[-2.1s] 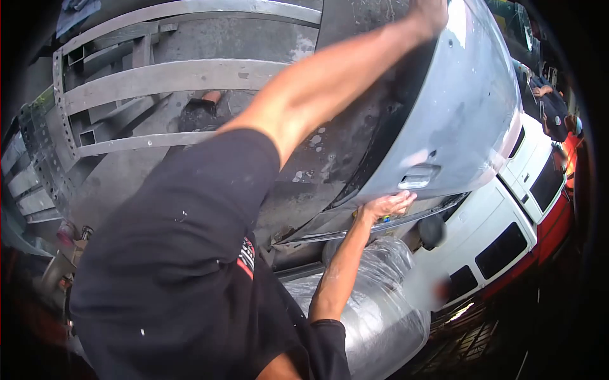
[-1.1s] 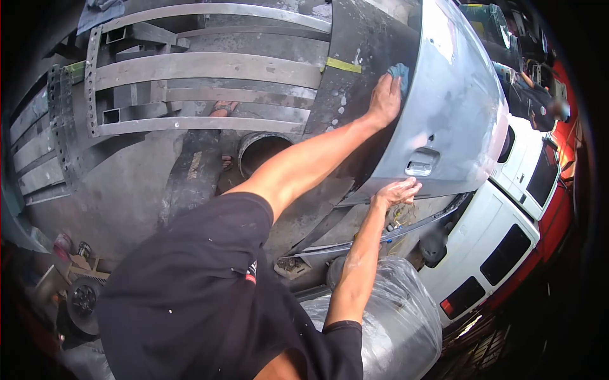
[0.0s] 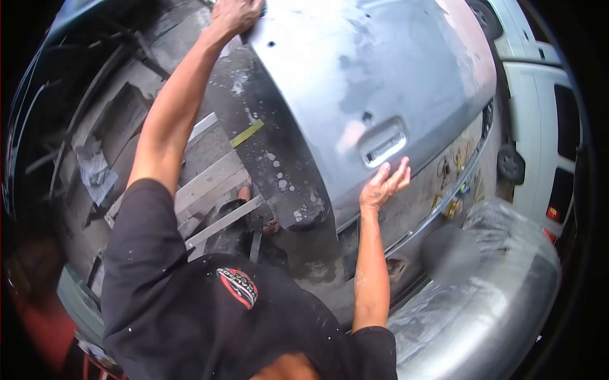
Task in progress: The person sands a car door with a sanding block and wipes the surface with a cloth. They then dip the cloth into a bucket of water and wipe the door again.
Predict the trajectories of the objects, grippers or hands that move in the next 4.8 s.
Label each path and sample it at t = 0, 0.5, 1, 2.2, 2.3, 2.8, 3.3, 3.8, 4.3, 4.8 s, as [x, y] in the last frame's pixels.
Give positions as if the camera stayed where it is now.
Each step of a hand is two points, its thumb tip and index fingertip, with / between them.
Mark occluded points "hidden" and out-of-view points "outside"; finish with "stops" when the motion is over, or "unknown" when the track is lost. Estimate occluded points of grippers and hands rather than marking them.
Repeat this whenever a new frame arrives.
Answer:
light blue cloth: [331, 178] [352, 164] [343, 260] [294, 226] [292, 224] [354, 342] [430, 178] [305, 47] [423, 15] outside
left hand: [253, 12]/outside [351, 187]/[366, 169] [333, 267]/[346, 264] [287, 217]/[288, 215] [289, 234]/[291, 232] [345, 345]/[344, 339] [429, 192]/[432, 138] [329, 104]/[334, 57] [432, 43]/[433, 25] outside
right hand: [386, 165]/[406, 159] [405, 196]/[404, 176] [332, 290]/[329, 280] [309, 268]/[307, 267] [311, 271]/[310, 270] [354, 339]/[355, 327] [425, 206]/[441, 178] [398, 131]/[422, 132] [396, 134]/[422, 129] [395, 132]/[425, 127]

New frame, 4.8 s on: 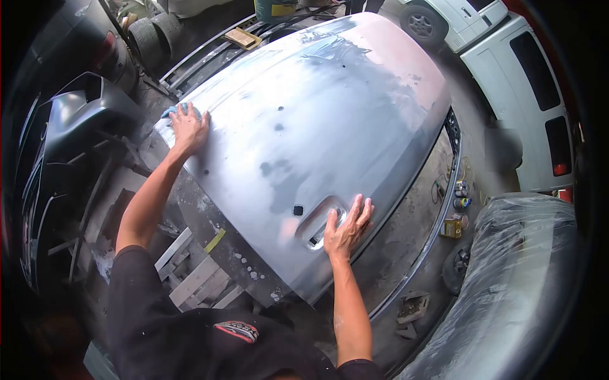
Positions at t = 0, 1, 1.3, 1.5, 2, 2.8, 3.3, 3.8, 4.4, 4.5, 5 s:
light blue cloth: [178, 113] [232, 70] [164, 118] [148, 117] [251, 62] [341, 191] [255, 171] [306, 202] [357, 234] [342, 251] [366, 191]
left hand: [206, 113]/[189, 101] [245, 77]/[237, 63] [177, 117]/[174, 107] [145, 114]/[147, 117] [265, 78]/[263, 60] [315, 215]/[337, 209] [269, 198]/[263, 165] unknown
right hand: [333, 211]/[361, 195] [334, 212]/[359, 195] [335, 213]/[359, 197] [335, 212]/[361, 197] [334, 213]/[360, 197] [355, 215]/[373, 205] [364, 327]/[371, 315] unknown

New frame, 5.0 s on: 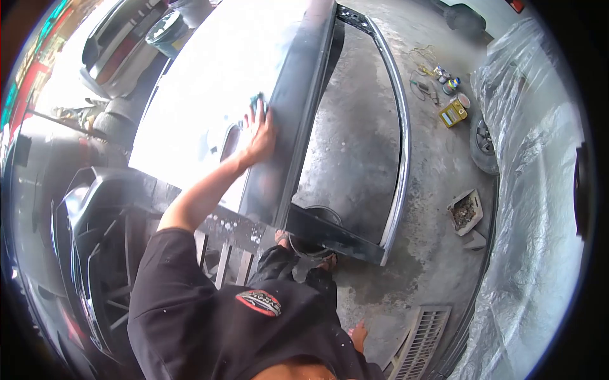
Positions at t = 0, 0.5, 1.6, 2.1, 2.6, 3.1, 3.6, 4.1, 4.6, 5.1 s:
light blue cloth: [257, 105] [312, 71] [341, 235] [358, 250] [271, 217] [264, 140] [301, 49] [300, 141] [278, 171] [270, 61]
left hand: [271, 129]/[267, 107] [311, 90]/[320, 86] [349, 252]/[359, 239] [364, 265]/[375, 256] [273, 233]/[281, 222] [282, 164]/[281, 142] [318, 63]/[316, 52] [298, 167]/[306, 160] [283, 199]/[288, 181] [278, 78]/[276, 63]
right hand: [363, 320]/[354, 324] [324, 337]/[327, 340] [355, 349]/[347, 352] [341, 365]/[336, 368] [352, 336]/[347, 340] [367, 309]/[365, 315] [386, 315]/[386, 321] [374, 310]/[368, 317] [365, 312]/[366, 318] [376, 289]/[372, 296]

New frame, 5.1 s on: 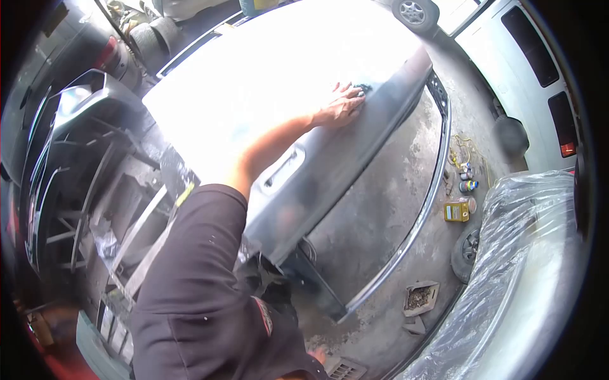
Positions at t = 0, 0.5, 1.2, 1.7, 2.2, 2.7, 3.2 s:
light blue cloth: [357, 91] [241, 41] [212, 46] [345, 56] [296, 57] [230, 53] [370, 135]
left hand: [354, 113]/[361, 97] [258, 45]/[246, 36] [230, 38]/[218, 38] [365, 74]/[361, 59] [306, 77]/[304, 59] [247, 62]/[243, 50] [364, 150]/[371, 152]
right hand: [321, 337]/[314, 342] [320, 316]/[318, 321] [315, 307]/[312, 312] [306, 315]/[302, 320] [304, 329]/[304, 334] [298, 337]/[291, 342] [265, 353]/[267, 356]

